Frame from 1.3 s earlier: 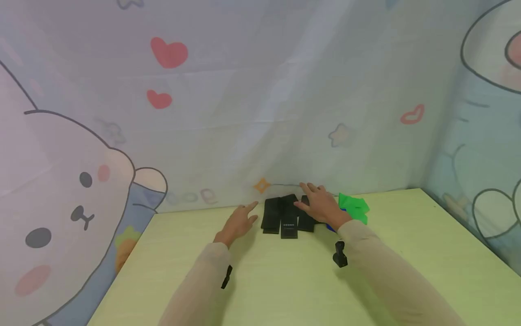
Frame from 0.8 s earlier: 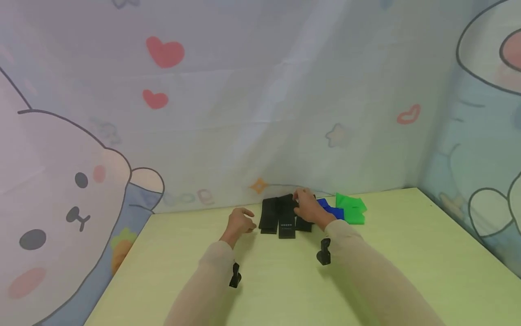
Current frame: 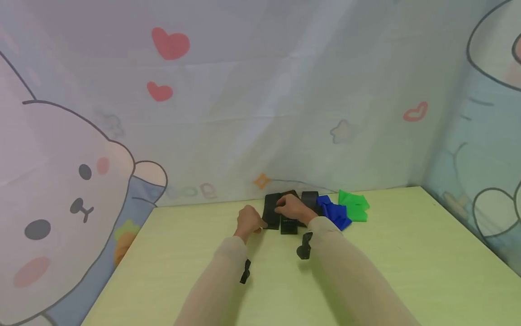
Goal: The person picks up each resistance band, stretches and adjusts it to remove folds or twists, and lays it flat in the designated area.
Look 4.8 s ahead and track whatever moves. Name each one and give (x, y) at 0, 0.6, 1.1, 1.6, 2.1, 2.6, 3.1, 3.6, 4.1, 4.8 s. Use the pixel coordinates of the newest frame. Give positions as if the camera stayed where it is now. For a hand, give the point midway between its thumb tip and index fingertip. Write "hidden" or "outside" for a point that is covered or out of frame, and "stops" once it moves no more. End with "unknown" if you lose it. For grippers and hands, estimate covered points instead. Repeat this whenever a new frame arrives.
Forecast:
black resistance band: (271, 209) (271, 210) (271, 210) (271, 209) (273, 208) (272, 206) (275, 206) (276, 202) (279, 197) (273, 206)
left hand: (262, 220) (261, 221) (265, 222) (261, 221) (265, 214) (265, 215) (266, 214) (269, 216) (273, 219) (273, 229)
right hand: (274, 204) (272, 207) (271, 206) (273, 202) (276, 196) (274, 192) (276, 187) (281, 184) (278, 179) (274, 179)

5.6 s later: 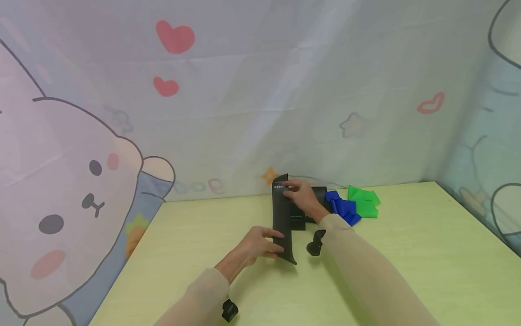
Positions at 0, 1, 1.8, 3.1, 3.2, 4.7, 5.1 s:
black resistance band: (282, 218) (279, 235) (278, 244) (279, 249) (279, 249) (279, 253) (280, 257)
left hand: (281, 238) (278, 247) (276, 261) (274, 267) (274, 269) (273, 278) (273, 283)
right hand: (279, 186) (276, 196) (275, 209) (276, 210) (276, 210) (276, 212) (276, 214)

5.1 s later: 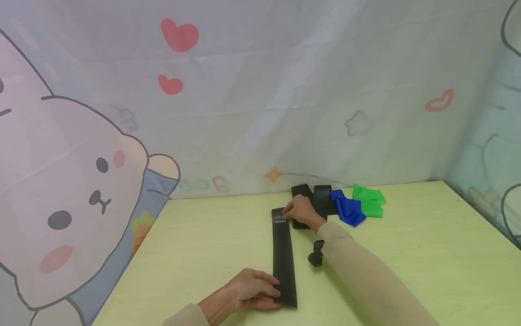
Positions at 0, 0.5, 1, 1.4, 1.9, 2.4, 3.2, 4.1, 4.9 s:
left hand: (276, 281) (276, 285) (276, 285) (276, 286) (277, 287) (275, 287) (276, 290) (275, 291) (278, 248)
right hand: (279, 212) (280, 214) (280, 214) (279, 214) (279, 214) (280, 210) (280, 209) (280, 210) (296, 196)

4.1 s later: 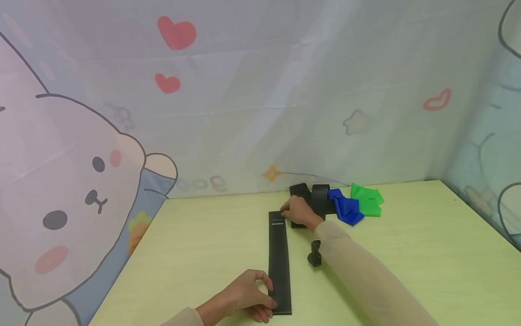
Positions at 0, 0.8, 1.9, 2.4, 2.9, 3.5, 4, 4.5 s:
black resistance band: (299, 191) (299, 191) (299, 205) (298, 204) (300, 201) (303, 202) (305, 207) (307, 207)
left hand: (273, 290) (276, 248) (287, 213) (294, 215) (299, 216) (304, 218) stops
right hand: (278, 209) (294, 196) (301, 189) (299, 190) (299, 189) stops

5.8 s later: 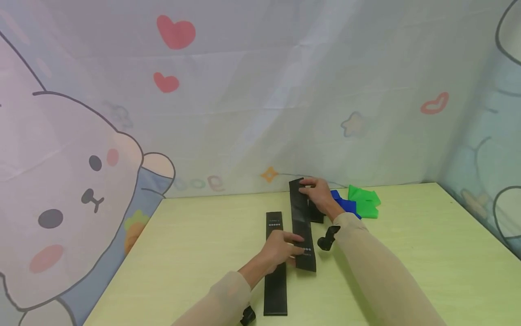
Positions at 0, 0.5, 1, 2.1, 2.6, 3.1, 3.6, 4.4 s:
black resistance band: (300, 223) (298, 227) (299, 236) (296, 254) (296, 258) stops
left hand: (300, 241) (297, 247) (296, 256) (293, 274) (294, 279) (295, 281) (294, 286) (294, 286)
right hand: (296, 184) (292, 186) (292, 193) (290, 209) stops

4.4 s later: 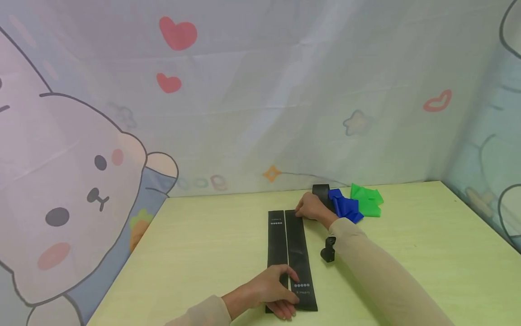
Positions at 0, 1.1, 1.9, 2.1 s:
left hand: (296, 284) (296, 287) (295, 272) (293, 260)
right hand: (293, 211) (293, 210) (295, 202) (301, 196)

